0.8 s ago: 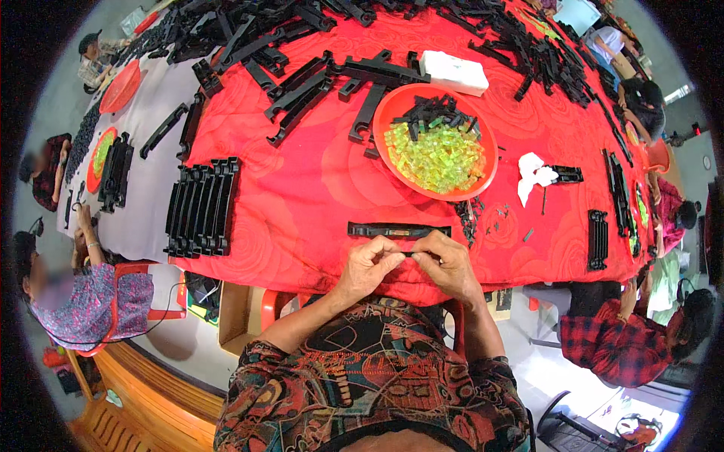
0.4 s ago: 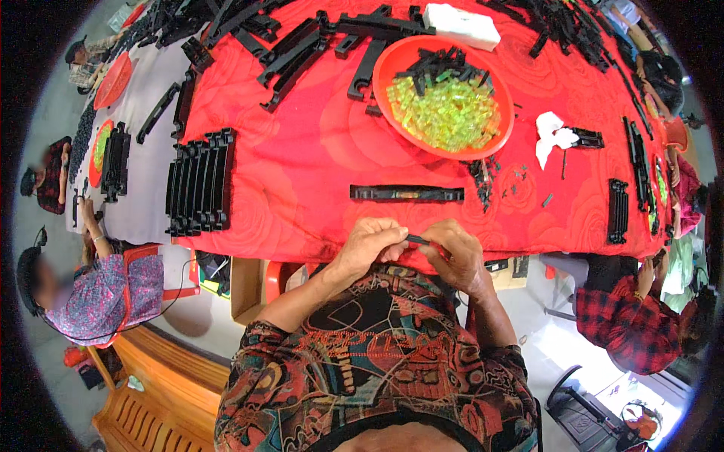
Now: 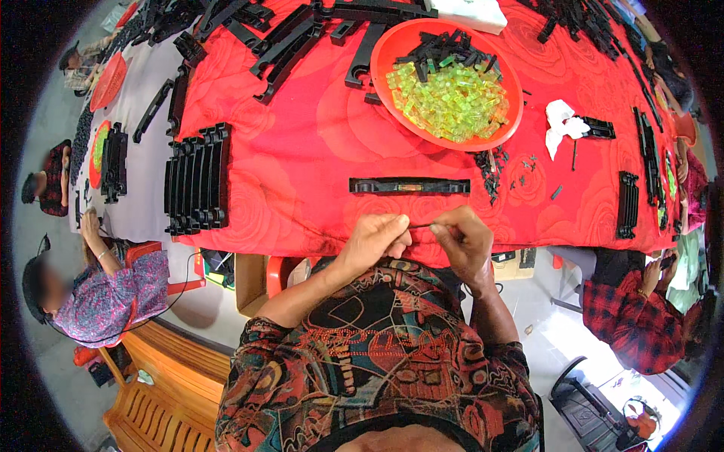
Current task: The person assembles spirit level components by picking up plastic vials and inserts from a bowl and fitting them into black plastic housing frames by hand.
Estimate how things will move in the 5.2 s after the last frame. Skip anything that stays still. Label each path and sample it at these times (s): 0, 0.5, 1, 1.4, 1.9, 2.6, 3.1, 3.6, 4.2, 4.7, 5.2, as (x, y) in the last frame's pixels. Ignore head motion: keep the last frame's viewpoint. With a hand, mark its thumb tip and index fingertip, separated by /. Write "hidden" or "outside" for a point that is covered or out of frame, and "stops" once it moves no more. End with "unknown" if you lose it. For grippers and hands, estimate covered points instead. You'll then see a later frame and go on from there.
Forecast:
long black plastic level housing: (409, 186) (404, 187) (400, 188) (400, 187) (407, 189) (406, 201) (408, 198) (415, 204) stops
small black insert strip: (420, 226) (407, 182) (402, 183) (401, 183) (406, 185) (405, 198) (449, 185) (468, 179) stops
thin metal tool: hidden hidden hidden hidden hidden hidden hidden (492, 162) (417, 207) (408, 211) (405, 210)
left hand: (405, 223)/(403, 243) (370, 198)/(373, 184) (372, 198)/(376, 186) (376, 197)/(375, 184) (389, 186)/(384, 173) (387, 201)/(380, 188) (391, 204)/(379, 199) (398, 215)/(401, 200) (393, 225)/(397, 213) (396, 226)/(399, 215) (399, 226)/(403, 215)
right hand: (434, 228)/(440, 224) (433, 186)/(440, 193) (427, 187)/(433, 194) (424, 187)/(438, 191) (420, 191)/(434, 193) (417, 203)/(430, 203) (448, 193)/(457, 199) (494, 174)/(492, 182) (466, 184)/(434, 191) (444, 185)/(417, 195) (430, 186)/(410, 197)

